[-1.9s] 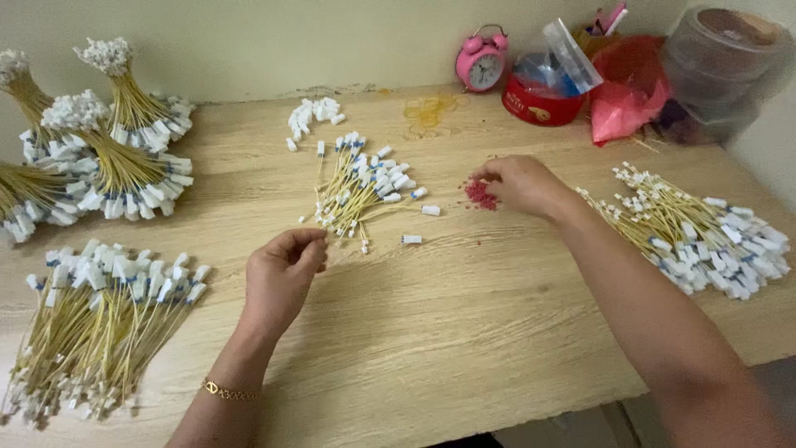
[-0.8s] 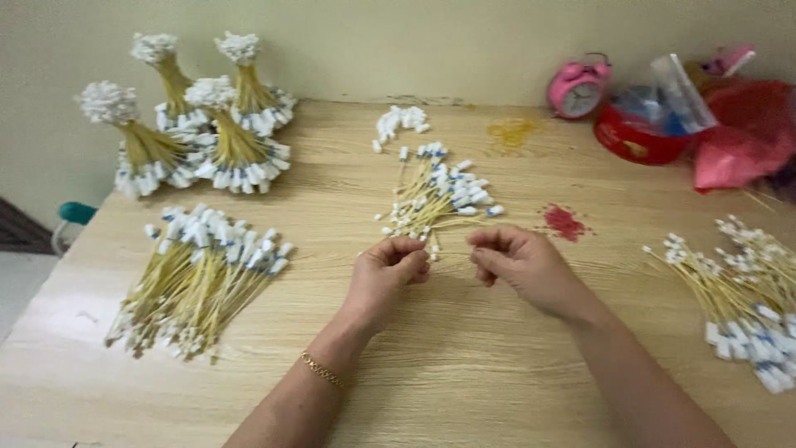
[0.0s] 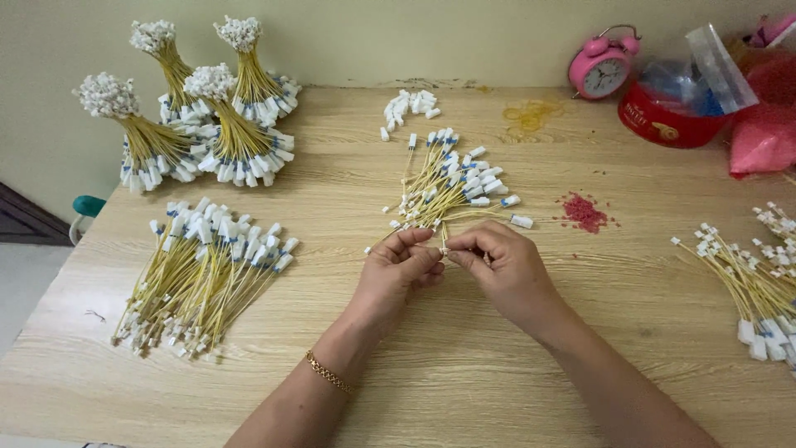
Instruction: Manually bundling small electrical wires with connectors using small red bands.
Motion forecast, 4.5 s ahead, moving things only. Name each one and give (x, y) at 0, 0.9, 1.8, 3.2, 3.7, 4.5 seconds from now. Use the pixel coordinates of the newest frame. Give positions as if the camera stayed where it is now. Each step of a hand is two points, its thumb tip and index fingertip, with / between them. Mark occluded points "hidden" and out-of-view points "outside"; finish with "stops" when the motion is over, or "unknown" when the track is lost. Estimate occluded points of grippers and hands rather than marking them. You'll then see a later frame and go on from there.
yellow wire with white connectors: (478, 254) (479, 260) (467, 309) stops
yellow wire with white connectors: hidden hidden hidden (394, 156) (451, 232) (488, 253)
left hand: (432, 250)/(431, 234) (434, 253)/(435, 232) (416, 273)/(411, 268) (376, 178)/(373, 178) (424, 235)/(424, 228) (450, 255)/(449, 238)
right hand: (453, 255)/(450, 246) (448, 262)/(444, 255) (603, 256)/(603, 244) (563, 253)/(557, 249) (484, 239)/(475, 230) (467, 263)/(460, 253)

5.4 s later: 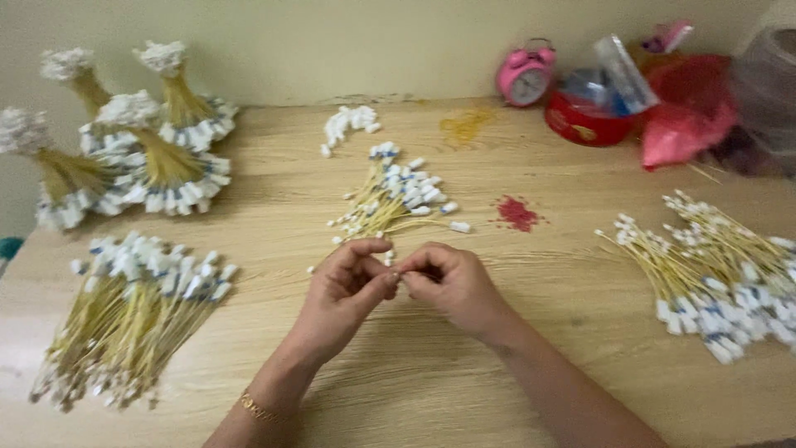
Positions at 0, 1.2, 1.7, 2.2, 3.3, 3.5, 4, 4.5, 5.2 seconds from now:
yellow wire with white connectors: (429, 276) (405, 312) stops
yellow wire with white connectors: hidden (366, 197) (344, 196) (411, 225) (429, 247) (429, 250) (425, 263) (399, 320) (399, 320)
left hand: (391, 277)/(390, 248) (347, 214)/(335, 214) (316, 200)/(315, 201) (368, 240)/(371, 230) (386, 254)/(386, 244) (387, 254)/(386, 241) (389, 271)/(390, 258) (412, 241)/(394, 225) (351, 216)/(353, 210)
right hand: (408, 278)/(401, 276) (496, 222)/(498, 219) (473, 230)/(472, 224) (411, 245)/(407, 236) (401, 258)/(399, 254) (405, 260)/(401, 255) (403, 273)/(397, 268) (510, 225)/(511, 223) (491, 218)/(499, 220)

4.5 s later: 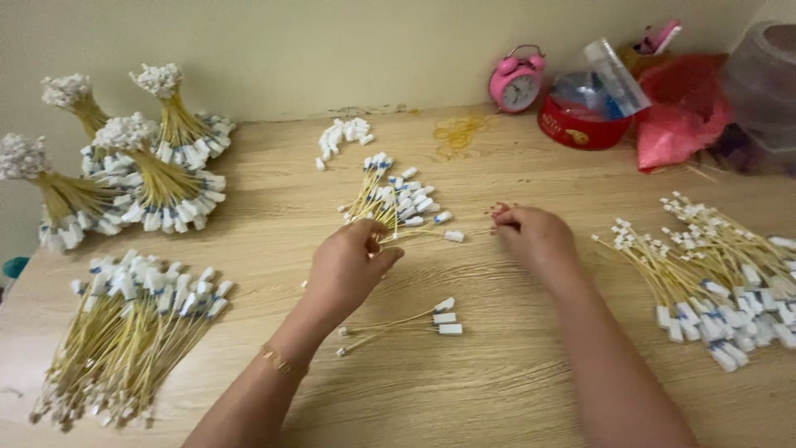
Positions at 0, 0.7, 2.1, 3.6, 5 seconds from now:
yellow wire with white connectors: hidden (369, 222) (415, 275) stops
left hand: (401, 253)/(384, 237) (340, 230)/(342, 224) (377, 272)/(374, 256) stops
right hand: (499, 232)/(500, 230) (479, 226)/(488, 227) (392, 275)/(389, 269) (392, 279)/(394, 272) (390, 284)/(390, 277)

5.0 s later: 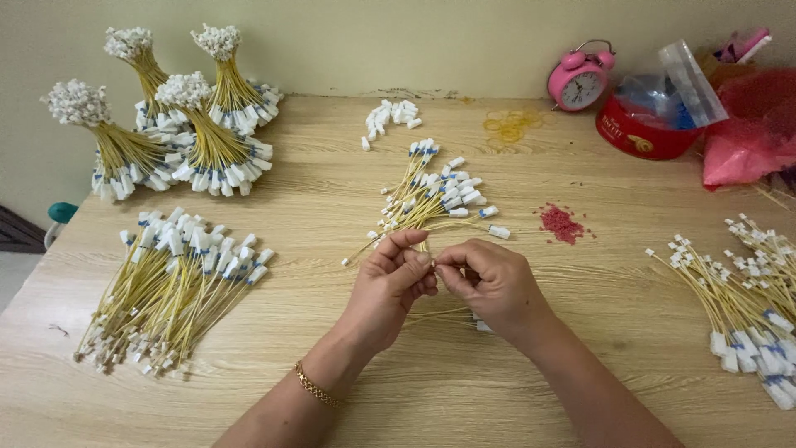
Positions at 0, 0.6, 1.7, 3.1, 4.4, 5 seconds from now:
yellow wire with white connectors: (463, 269) (465, 271) (439, 329) stops
yellow wire with white connectors: hidden hidden (409, 200) (413, 200) (484, 269) (484, 274)
left hand: (423, 257)/(426, 238) (423, 257)/(426, 234) (380, 211)/(375, 203) (382, 210)/(380, 207) (439, 259)/(440, 245) (442, 264)/(445, 246)
right hand: (439, 271)/(440, 264) (448, 271)/(438, 265) (542, 245)/(551, 245) (524, 237)/(514, 239) (460, 273)/(457, 265) (460, 275)/(457, 272)

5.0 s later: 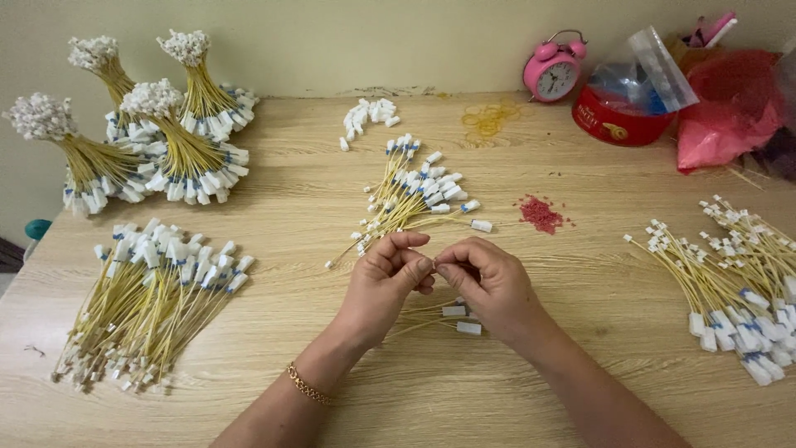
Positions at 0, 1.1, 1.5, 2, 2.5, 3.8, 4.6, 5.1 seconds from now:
yellow wire with white connectors: (468, 268) (457, 292) (429, 318) stops
yellow wire with white connectors: hidden hidden hidden (409, 213) (396, 218) (429, 259) (434, 258) (435, 264)
left hand: (424, 259)/(426, 242) (413, 277)/(417, 261) (369, 263)/(367, 259) (394, 236)/(388, 226) (368, 234)/(362, 228) (395, 261)/(401, 247) stops
right hand: (442, 269)/(439, 266) (491, 227)/(487, 226) (523, 220)/(527, 213) (515, 219)/(521, 218) (502, 225)/(496, 221) (414, 265)/(409, 255) (415, 267)/(410, 256) (414, 273)/(411, 265)

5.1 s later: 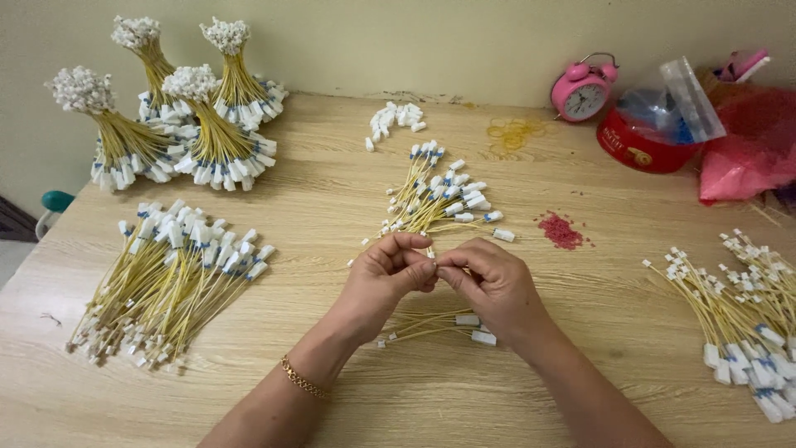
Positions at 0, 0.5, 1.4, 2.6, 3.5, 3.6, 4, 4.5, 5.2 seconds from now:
yellow wire with white connectors: (466, 266) (467, 276) (417, 300) stops
yellow wire with white connectors: hidden hidden hidden (410, 182) (455, 225) (455, 230) (468, 254) (469, 262) (471, 267)
left hand: (427, 264)/(428, 245) (422, 271)/(427, 249) (382, 198)/(374, 192) (383, 194)/(387, 189) (410, 241)/(417, 231) (413, 244)/(418, 233) (425, 253)/(425, 234) (429, 260)/(429, 235) (429, 268)/(431, 236)
right hand: (442, 274)/(439, 266) (441, 274)/(433, 270) (538, 220)/(535, 221) (539, 226)/(546, 231) (501, 227)/(492, 220) (484, 234)/(476, 229) (447, 255)/(442, 244) (438, 267)/(437, 258) (451, 270)/(440, 265)

